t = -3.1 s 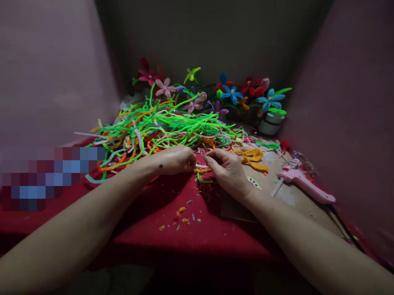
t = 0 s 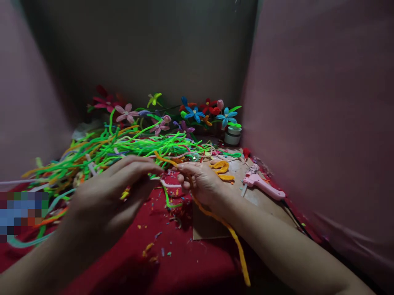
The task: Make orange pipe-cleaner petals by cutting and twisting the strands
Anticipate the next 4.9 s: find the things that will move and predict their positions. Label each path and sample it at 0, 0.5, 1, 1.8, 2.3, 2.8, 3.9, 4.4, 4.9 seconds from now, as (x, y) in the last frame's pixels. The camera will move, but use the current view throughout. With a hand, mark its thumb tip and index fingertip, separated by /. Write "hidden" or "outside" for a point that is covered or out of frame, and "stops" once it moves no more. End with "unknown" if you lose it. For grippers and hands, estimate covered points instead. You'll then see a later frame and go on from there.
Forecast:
long orange pipe cleaner: (220, 221) (213, 223) (206, 224) (198, 216) (198, 214) (198, 213) (196, 221) (210, 222) (206, 219)
scissors with red and yellow handles: (130, 193) (130, 193) (130, 193) (119, 200) (136, 194) (145, 193) stops
left hand: (153, 192)/(162, 181) (166, 176)/(168, 177) (164, 180)/(163, 181) (109, 214)/(111, 205) (121, 208)/(140, 186) (127, 204)/(146, 188) (130, 210)/(149, 190) (131, 204)/(146, 186) (130, 206)/(146, 188)
right hand: (178, 168)/(177, 171) (170, 181)/(180, 182) (169, 187)/(176, 189) (174, 176)/(178, 180) (176, 174)/(175, 176) (178, 176)/(178, 172) (174, 180)/(176, 176) (176, 176)/(178, 180) (174, 177)/(175, 176)

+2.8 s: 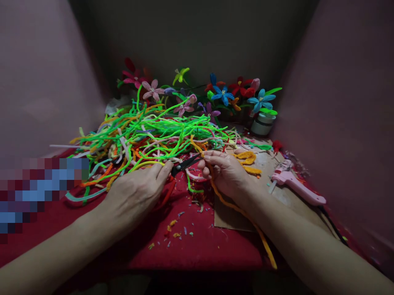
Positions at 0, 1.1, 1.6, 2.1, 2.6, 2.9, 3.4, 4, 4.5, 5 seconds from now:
long orange pipe cleaner: (224, 202) (222, 209) (238, 213) (234, 210) (231, 212) (231, 212) (229, 213) (221, 220) (222, 224) (223, 231)
scissors with red and yellow handles: (172, 172) (174, 173) (171, 173) (172, 173) (172, 174) (175, 174) (171, 171) (153, 154) (162, 157) (166, 162)
left hand: (154, 179)/(171, 167) (157, 185)/(173, 169) (157, 180)/(171, 165) (156, 182)/(171, 168) (155, 183)/(170, 169) (158, 184)/(174, 171) (162, 185)/(174, 167) (179, 158)/(177, 156) (185, 161)/(179, 150) (190, 169)/(185, 160)
right hand: (205, 160)/(205, 156) (200, 163)/(202, 160) (202, 160)/(204, 165) (202, 160)/(201, 159) (200, 165)/(202, 163) (198, 167)/(201, 165) (197, 163)/(198, 166) (194, 166)/(193, 172) (192, 171)/(191, 175) (190, 171)/(192, 176)

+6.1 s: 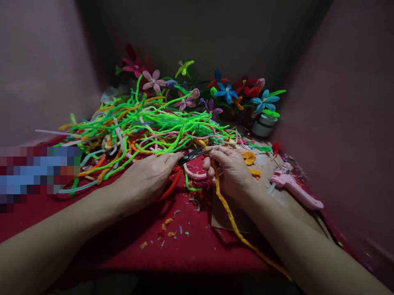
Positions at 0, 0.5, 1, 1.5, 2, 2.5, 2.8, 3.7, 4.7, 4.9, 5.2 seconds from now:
long orange pipe cleaner: (233, 223) (234, 223) (233, 224) (236, 224) (233, 235) (235, 222) (227, 205) (194, 178) (173, 158) (168, 150) (179, 150)
scissors with red and yellow handles: (180, 163) (180, 161) (178, 163) (160, 149) (171, 148) (154, 139) (147, 138) (166, 151) (152, 145) (148, 144) (164, 150)
left hand: (170, 171)/(183, 157) (167, 169)/(179, 158) (161, 171)/(178, 161) (187, 161)/(181, 152) (182, 163)/(181, 141) (175, 153)/(173, 134) (172, 145)/(169, 134) (187, 162)/(186, 146) (177, 155)/(166, 151) (174, 151)/(165, 145) (185, 161)/(180, 152)
right hand: (209, 152)/(208, 152) (207, 150)/(207, 151) (207, 151)/(207, 154) (195, 160)/(195, 167) (184, 173)/(188, 178) (185, 174)/(183, 180) (189, 171)/(186, 176) (188, 175)/(187, 183) (187, 180)/(182, 187) stops

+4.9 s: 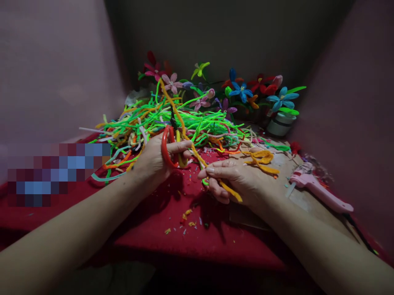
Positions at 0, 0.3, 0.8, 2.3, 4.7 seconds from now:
long orange pipe cleaner: (190, 144) (200, 144) (185, 134) (202, 84) (201, 89)
scissors with red and yellow handles: (172, 138) (186, 144) (169, 132) (197, 155) (200, 161)
left hand: (196, 145)/(187, 140) (206, 154)/(200, 147) (189, 141)/(184, 125) (184, 163)/(194, 152) (189, 170)/(197, 160)
right hand: (207, 171)/(201, 177) (206, 170)/(202, 178) (209, 166)/(211, 168) (228, 148)/(227, 146) (225, 152)/(226, 153)

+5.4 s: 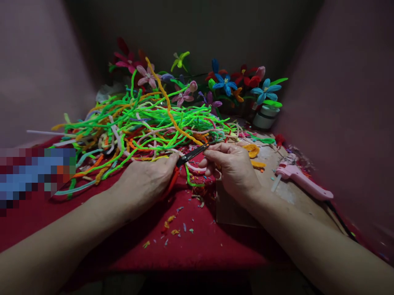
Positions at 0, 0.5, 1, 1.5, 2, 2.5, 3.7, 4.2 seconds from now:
long orange pipe cleaner: (169, 111) (183, 97) (165, 123) (168, 96) (185, 89) (152, 96) (138, 126) (167, 126)
scissors with red and yellow handles: (179, 163) (169, 161) (145, 177) (126, 179) stops
left hand: (165, 170)/(176, 158) (161, 168)/(172, 163) (145, 169)/(152, 164) (195, 146)/(190, 157) (190, 134)/(191, 142) (158, 99)/(158, 99) (97, 73)/(98, 74) (166, 119)/(162, 119)
right hand: (205, 152)/(208, 153) (211, 147)/(211, 144) (205, 149)/(203, 143) (194, 157)/(194, 162) (186, 165)/(195, 174) (185, 165)/(195, 175) (187, 174)/(198, 182) (194, 158)/(202, 166)

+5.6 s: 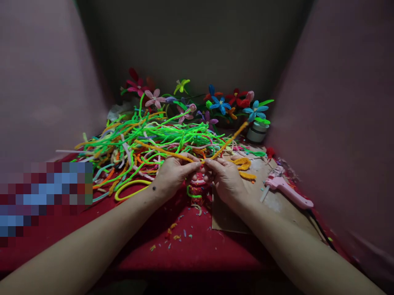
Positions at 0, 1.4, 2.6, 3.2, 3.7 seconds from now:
long orange pipe cleaner: (203, 162) (196, 155) (183, 146) (185, 150) (188, 151)
left hand: (205, 165)/(202, 166) (206, 171)/(201, 175) (202, 162)/(199, 170) (199, 159)/(193, 164) (200, 162)/(191, 166)
right hand: (205, 161)/(205, 166) (199, 178)/(198, 184) (197, 171)/(200, 177) (195, 172)/(197, 175) (194, 175)/(198, 176)

